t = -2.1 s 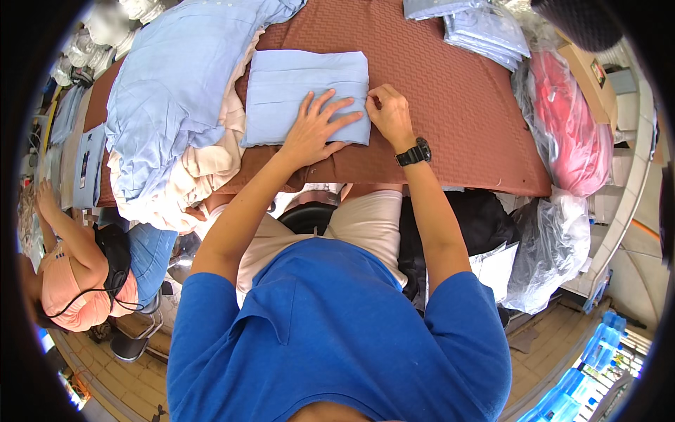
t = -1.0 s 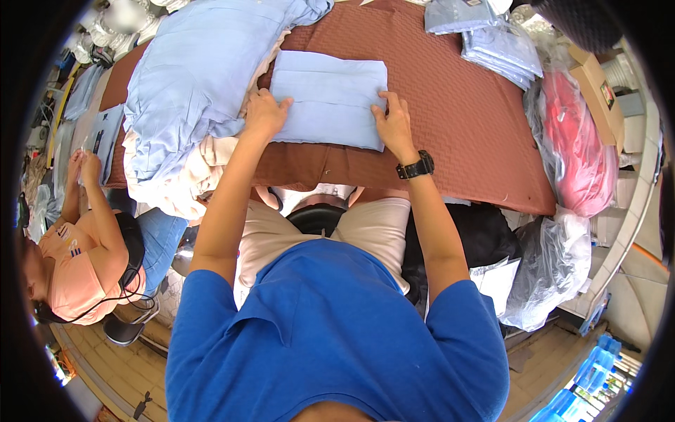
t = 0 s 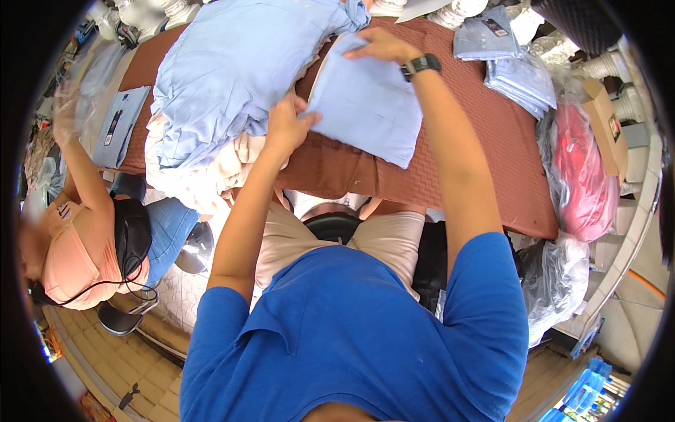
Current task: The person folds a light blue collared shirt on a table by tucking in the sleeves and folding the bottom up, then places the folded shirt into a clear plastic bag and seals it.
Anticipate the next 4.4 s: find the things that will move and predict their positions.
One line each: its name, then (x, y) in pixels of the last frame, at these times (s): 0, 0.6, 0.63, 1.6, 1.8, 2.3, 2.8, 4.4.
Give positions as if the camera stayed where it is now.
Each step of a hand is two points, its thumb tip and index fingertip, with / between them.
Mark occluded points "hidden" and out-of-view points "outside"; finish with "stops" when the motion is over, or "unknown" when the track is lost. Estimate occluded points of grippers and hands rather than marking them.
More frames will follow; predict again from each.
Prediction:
folded light blue shirt with hang tag: (366, 100) (405, 110) (402, 114) (394, 115) (397, 115) (392, 116) (386, 116) (396, 117)
left hand: (320, 115)/(303, 108) (355, 130)/(361, 124) (351, 139)/(358, 134) (370, 82)/(368, 75) (388, 84)/(381, 80) (377, 85)/(369, 79) (358, 68)/(346, 68) (402, 124)/(398, 125)
right hand: (347, 57)/(348, 44) (446, 165)/(439, 151) (439, 172)/(432, 160) (393, 105)/(404, 98) (411, 109)/(418, 114) (397, 106)/(407, 110) (437, 119)/(439, 124) (424, 147)/(427, 138)

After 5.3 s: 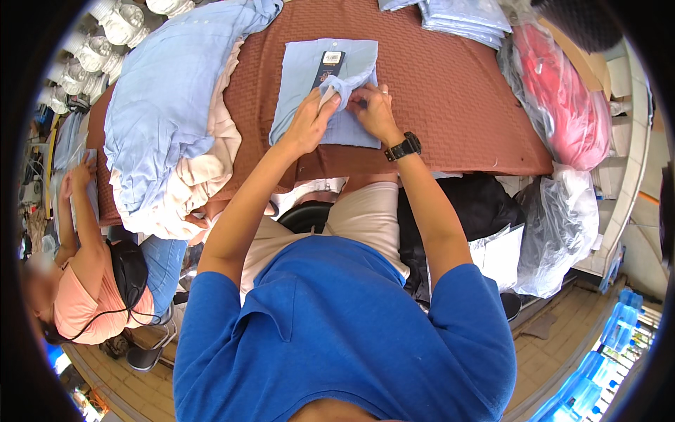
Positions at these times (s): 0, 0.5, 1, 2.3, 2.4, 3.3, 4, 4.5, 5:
left hand: (336, 96)/(339, 95) (352, 108)/(356, 90) (366, 144)/(368, 108) (290, 141)/(284, 139) (286, 119)/(278, 115) (339, 72)/(341, 55) (334, 72)/(331, 50) (313, 72)/(310, 44) (288, 150)/(285, 144)
right hand: (349, 107)/(349, 98) (368, 105)/(388, 94) (379, 106)/(381, 101) (368, 145)/(373, 139) (372, 133)/(377, 121) (353, 66)/(357, 46) (337, 70)/(338, 50) (371, 71)/(374, 54) (375, 151)/(375, 142)

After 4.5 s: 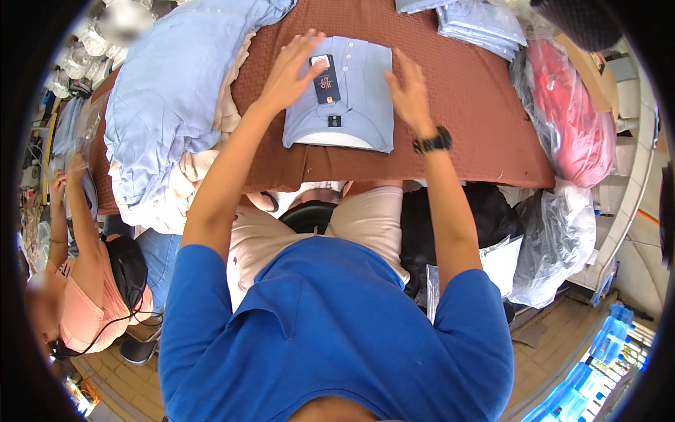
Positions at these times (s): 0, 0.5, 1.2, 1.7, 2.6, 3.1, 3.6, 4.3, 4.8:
clear plastic bag: hidden hidden hidden hidden hidden (487, 15) outside (445, 62) (400, 32)
left hand: (326, 71)/(324, 42) (295, 151)/(293, 143) (343, 146)/(348, 109) (338, 156)/(340, 128) (265, 145)/(260, 134) (271, 146)/(263, 137) (311, 58)/(288, 28) (404, 13)/outside outside
right hand: (385, 75)/(390, 57) (384, 156)/(385, 147) (349, 134)/(357, 106) (389, 213)/(396, 196) (445, 90)/(452, 77) (472, 8)/(484, 2) (525, 8)/(533, 0) (458, 9)/outside (415, 39)/(423, 19)

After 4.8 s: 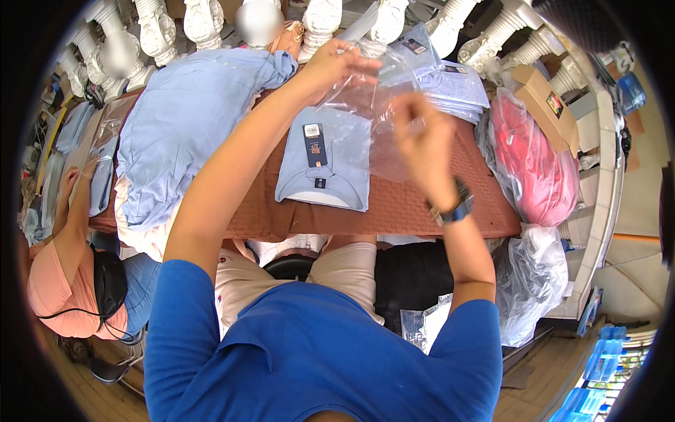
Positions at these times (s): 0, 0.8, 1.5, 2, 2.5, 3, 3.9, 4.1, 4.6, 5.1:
folded light blue shirt with hang tag: (325, 157) (325, 157) (325, 157) (327, 156) (327, 177) (326, 176) (326, 178) (324, 178) (330, 183) (340, 189)
clear plastic bag: (378, 111) (349, 108) (334, 119) (334, 119) (334, 119) (336, 121) (346, 103) (347, 99) (352, 102) (348, 108)
left hand: (360, 50)/(360, 55) (321, 128)/(314, 109) (282, 162)/(272, 154) (292, 184)/(283, 183) (285, 207)/(270, 202) (286, 148)/(289, 141) (309, 123)/(338, 111) (306, 101)/(334, 86) (311, 108)/(341, 94) (324, 125)/(346, 116)
right hand: (389, 115)/(396, 99) (371, 129)/(367, 129) (383, 137)/(377, 143) (358, 191)/(361, 198) (363, 214)/(374, 214) (326, 193)/(345, 174) (352, 156)/(376, 161) (349, 143)/(370, 149) (360, 151)/(364, 145) (380, 169)/(383, 163)

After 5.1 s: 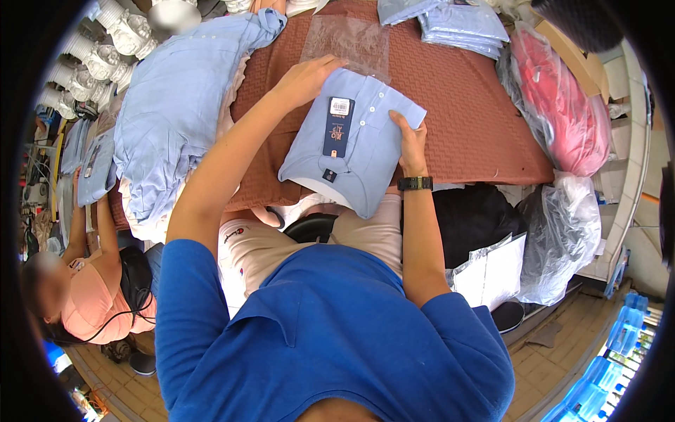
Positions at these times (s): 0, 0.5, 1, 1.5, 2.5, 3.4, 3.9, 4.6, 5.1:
folded light blue shirt with hang tag: (351, 139) (347, 138) (343, 139) (336, 138) (327, 137) (327, 133) (331, 130) stops
clear plastic bag: (345, 51) (335, 59) (335, 62) (332, 60) (328, 60) (330, 62) (330, 61) (334, 57) (338, 56)
left hand: (322, 74)/(346, 59) (336, 111)/(362, 95) (342, 103)/(372, 88) (358, 98)/(387, 76) (347, 110)/(375, 90) (336, 119)/(363, 103) (297, 103)/(289, 106) (304, 87)/(305, 75) (304, 77)/(304, 71)
right hand: (393, 113)/(396, 106) (386, 104)/(386, 100) (385, 100)/(373, 98) (371, 99)/(368, 89) (363, 98)/(361, 89) (363, 99)/(374, 96) (334, 143)/(346, 109) (303, 197)/(287, 153) (310, 196)/(311, 150)

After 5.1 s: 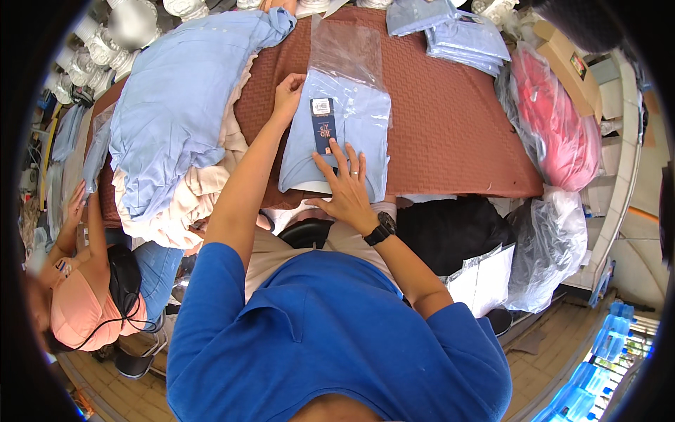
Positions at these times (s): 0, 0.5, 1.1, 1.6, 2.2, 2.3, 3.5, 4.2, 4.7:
folded light blue shirt with hang tag: (339, 134) (339, 136) (338, 138) (338, 135) (337, 130) (334, 129) (319, 122) stops
left hand: (311, 81)/(311, 76) (304, 102)/(310, 105) (356, 193)/(363, 152) (344, 187)/(358, 195) (351, 165)/(351, 156) (347, 165)/(346, 154) (316, 151)/(318, 141) (310, 150)/(317, 144) (327, 156)/(324, 142)
right hand: (311, 201)/(315, 155) (309, 201)/(317, 155) (375, 157)/(385, 151) (370, 171)/(373, 168) (382, 158)/(388, 152) (392, 137)/(401, 125) (374, 110)/(370, 103) (365, 96)/(377, 91) (371, 103)/(375, 103)

